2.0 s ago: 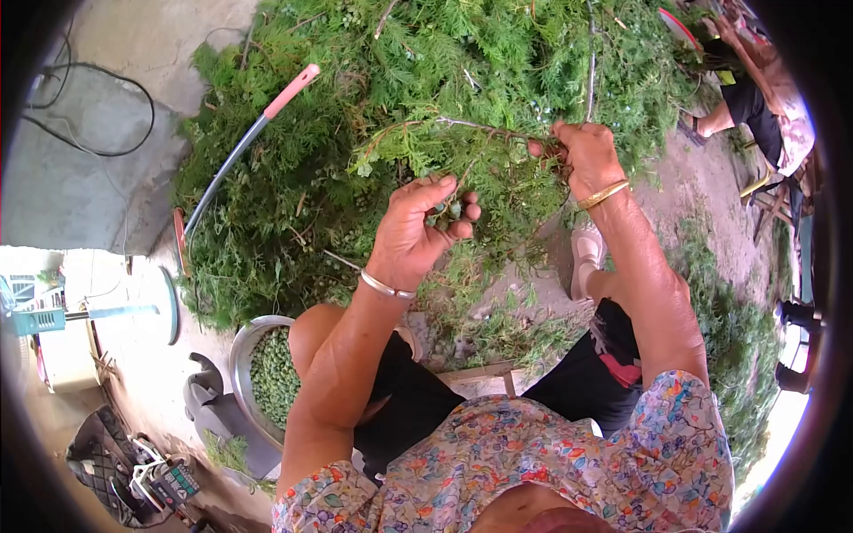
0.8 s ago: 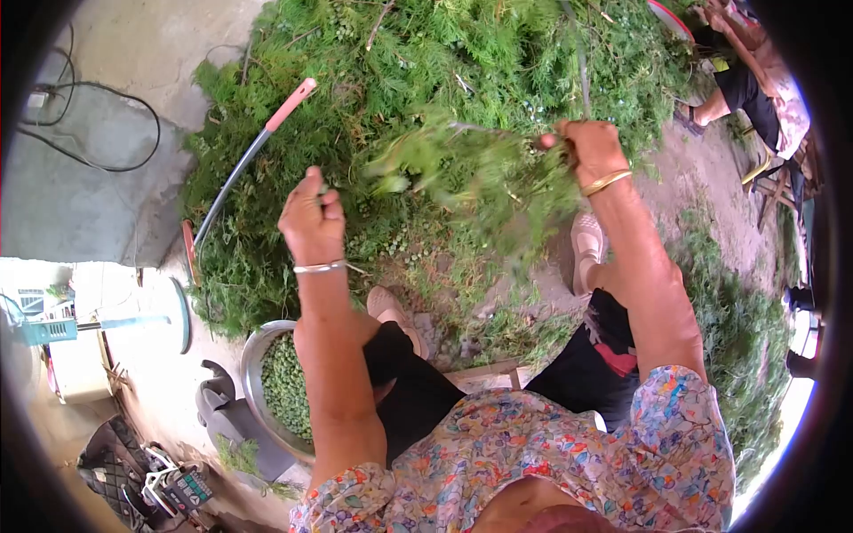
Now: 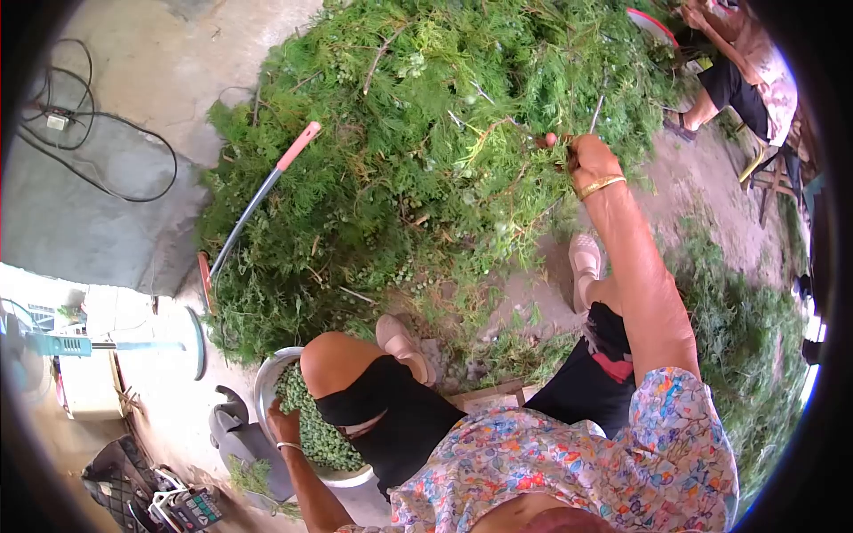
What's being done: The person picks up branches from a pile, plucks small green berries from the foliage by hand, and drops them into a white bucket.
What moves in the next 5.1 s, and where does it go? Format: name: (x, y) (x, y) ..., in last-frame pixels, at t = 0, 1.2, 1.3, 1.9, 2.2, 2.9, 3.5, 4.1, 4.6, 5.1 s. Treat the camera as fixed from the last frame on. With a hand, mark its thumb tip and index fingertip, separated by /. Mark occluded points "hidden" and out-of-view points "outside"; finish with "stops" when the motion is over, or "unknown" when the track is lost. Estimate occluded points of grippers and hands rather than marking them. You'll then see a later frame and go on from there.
long leafy cypress branch: (513, 140) (492, 167) (484, 167) (479, 170) (516, 133) (470, 161) (475, 167) (504, 155) (491, 167) (492, 161)
left hand: (287, 404)/(278, 395) (434, 190)/(429, 174) (428, 190)/(424, 174) (348, 193)/(352, 184) (309, 188)/(313, 185) (408, 181)/(409, 179) (405, 195)/(402, 201) (422, 203)/(433, 216) (464, 216)/(481, 244) (487, 237)/(485, 248)
right hand: (565, 138)/(564, 133) (536, 149)/(527, 147) (534, 147)/(524, 146) (537, 142)/(536, 147) (572, 139)/(560, 139) (534, 144)/(531, 148) (534, 144)/(530, 146) (554, 140)/(542, 139) (536, 143)/(537, 142) (538, 139)/(539, 139)

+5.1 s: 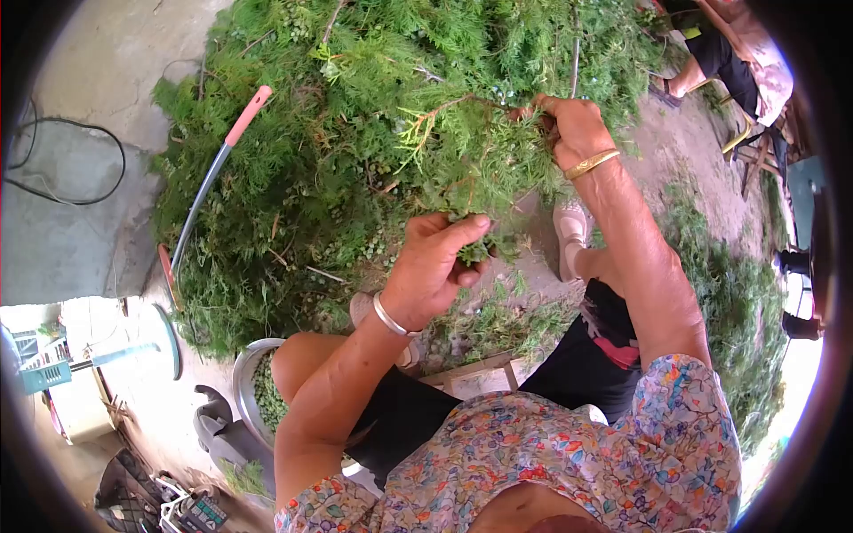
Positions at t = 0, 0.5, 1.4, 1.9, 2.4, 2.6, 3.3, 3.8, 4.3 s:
long leafy cypress branch: (486, 123) (543, 84) (526, 91) (509, 94) (513, 99) (518, 92) (582, 81) (569, 103) (538, 93)
left hand: (486, 219)/(482, 230) (415, 204)/(423, 208) (247, 365)/(227, 345) (492, 199)/(475, 173) (494, 239)/(478, 249) (509, 265)/(498, 281) (523, 197)/(517, 176) (526, 203)/(521, 215) (485, 213)/(489, 216)
right hand: (539, 97)/(538, 98) (590, 85)/(583, 74) (589, 84)/(579, 78) (561, 81)/(561, 83) (571, 90)/(562, 82) (561, 91)/(553, 85) (593, 79)/(558, 79) (572, 89)/(544, 97) (561, 104)/(545, 106)

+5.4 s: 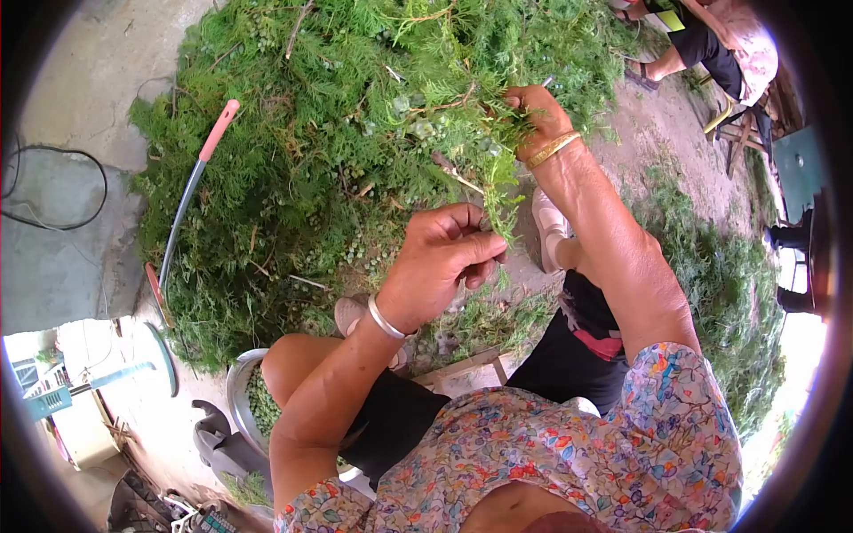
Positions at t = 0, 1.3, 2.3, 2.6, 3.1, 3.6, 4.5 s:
long leafy cypress branch: (473, 96) (472, 84) (439, 116) (450, 97) (486, 85) (463, 96) (440, 123)
left hand: (493, 236)/(491, 246) (459, 279)/(454, 271) (454, 203)/(457, 203) (423, 230)/(424, 229) (216, 255)/(216, 232) (248, 388)/(235, 383) (419, 195)/(393, 145)
right hand: (503, 96)/(506, 95) (518, 79)/(513, 80) (485, 116)/(471, 115) (508, 101)/(501, 90) (531, 81)/(524, 82) (515, 98)/(532, 103) (494, 107)/(493, 105)

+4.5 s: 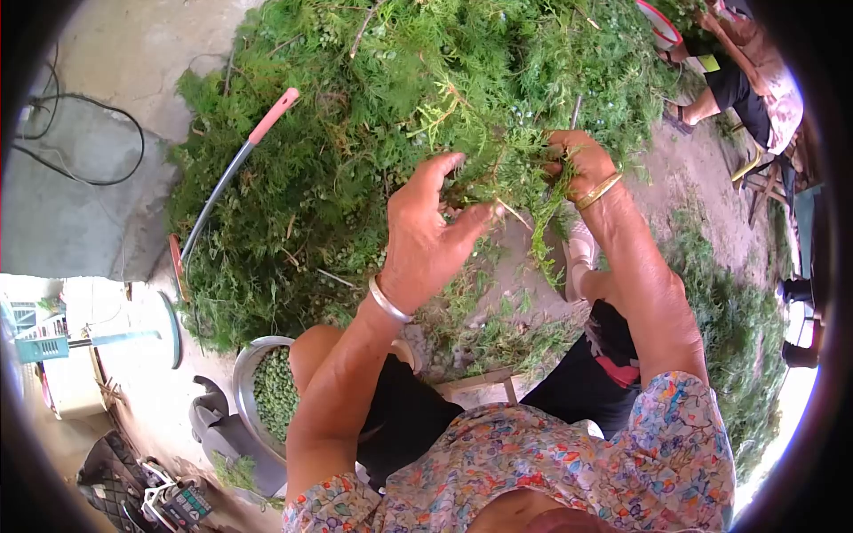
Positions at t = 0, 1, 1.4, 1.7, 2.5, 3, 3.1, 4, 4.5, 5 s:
long leafy cypress branch: (496, 144) (497, 147) (532, 127) (560, 112) (559, 95) (541, 101) (526, 103) (475, 150) (488, 165) (494, 183)
left hand: (479, 208)/(461, 158) (464, 223)/(451, 213) (429, 330)/(438, 325) (223, 373)/(232, 365) (374, 209)/(366, 192) (474, 162)/(472, 146) (462, 160)/(459, 144) (360, 120)/(360, 128) (371, 135)/(382, 140) (437, 154)/(445, 163)
right hand: (548, 136)/(547, 134) (553, 141)/(555, 133) (572, 129)/(565, 129) (594, 119)/(582, 119) (606, 134)/(578, 111) (582, 148)/(556, 138) (566, 142)/(543, 139) (538, 165)/(534, 174) (513, 184)/(528, 169) (498, 163)/(488, 150)

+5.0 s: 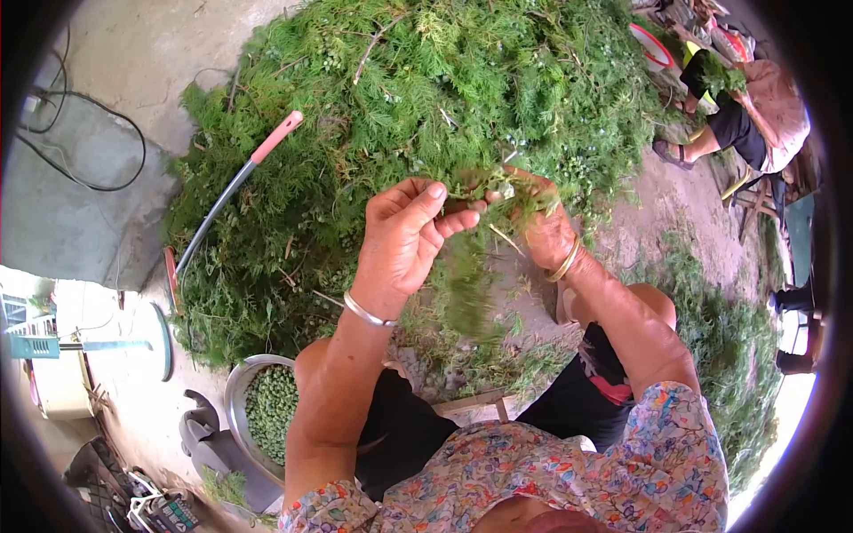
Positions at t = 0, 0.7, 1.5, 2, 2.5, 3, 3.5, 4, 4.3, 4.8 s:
long leafy cypress branch: (490, 213) (521, 229) (518, 234) (505, 242) (569, 277) (592, 355) (525, 406) (393, 379) (373, 371) (371, 382)
left hand: (439, 186)/(446, 195) (442, 206)/(438, 186) (301, 166)/(318, 180) (465, 219)/(463, 198) (201, 293)/(208, 270) (272, 445)/(263, 446) (470, 427)/(471, 397) (374, 378)/(406, 369) (276, 340)/(303, 327) (266, 363)/(270, 321)
right hand: (494, 194)/(485, 181) (488, 212)/(487, 211) (486, 237)/(480, 233) (471, 255)/(474, 257) (556, 219)/(546, 224) (683, 222)/(668, 207) (642, 252)/(614, 239) (569, 302)/(570, 273) (539, 369)/(542, 352) (533, 421)/(553, 423)

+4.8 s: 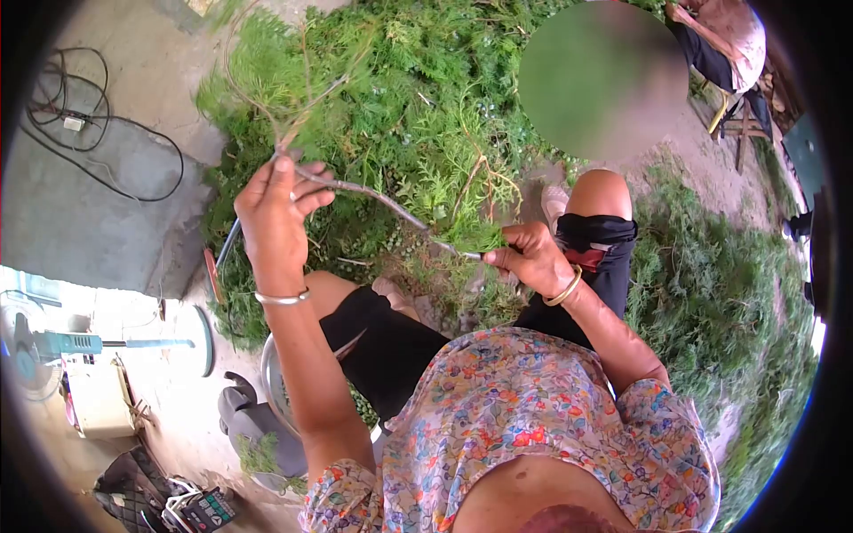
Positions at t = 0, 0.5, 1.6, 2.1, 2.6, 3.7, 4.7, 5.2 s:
long leafy cypress branch: (340, 184) (382, 167) hidden hidden hidden hidden hidden hidden
left hand: (286, 162)/(291, 155) (447, 213)/(447, 200) (264, 257)/(269, 262) (293, 360)/(290, 358) (356, 176)/(353, 171) (391, 140)/(395, 143) (379, 124)/(387, 128) (399, 143)/(401, 144)
right hand: (484, 258)/(508, 267) (509, 244)/(527, 245) (801, 344)/(802, 337) (628, 137)/(625, 132) (447, 147)/(449, 147) (451, 131)/(452, 125) (405, 134)/(413, 143) (407, 141)/(414, 148)

